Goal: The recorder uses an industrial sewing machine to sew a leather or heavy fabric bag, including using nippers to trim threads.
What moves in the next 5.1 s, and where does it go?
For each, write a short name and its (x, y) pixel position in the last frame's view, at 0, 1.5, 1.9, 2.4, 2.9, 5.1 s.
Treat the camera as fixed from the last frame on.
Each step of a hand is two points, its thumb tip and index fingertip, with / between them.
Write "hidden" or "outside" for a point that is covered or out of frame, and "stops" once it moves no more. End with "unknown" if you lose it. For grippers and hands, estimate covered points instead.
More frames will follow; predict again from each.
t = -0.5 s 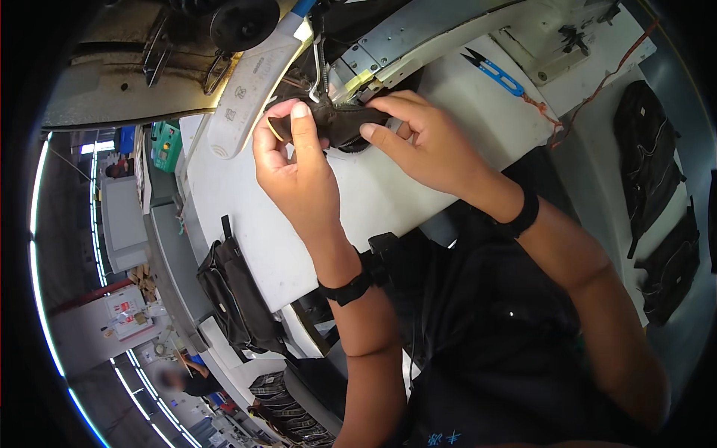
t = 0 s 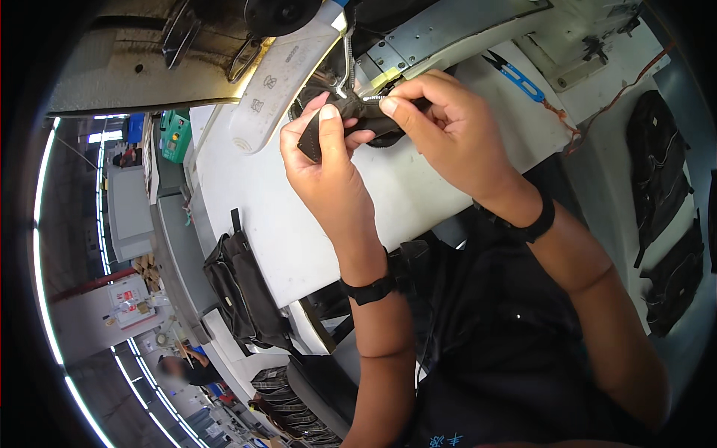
dark bag with plaid lining: (370, 112) (373, 108) (374, 110) (372, 106) (372, 103) (381, 100)
left hand: (327, 108)/(324, 108) (335, 101)/(330, 89) (331, 94)/(331, 86) (329, 88)/(331, 82) (331, 84)/(331, 81) (320, 126)/(312, 114)
right hand: (391, 110)/(391, 105) (393, 94)/(397, 95) (388, 87)/(398, 91) (383, 82)/(402, 87) (385, 74)/(399, 54) unknown

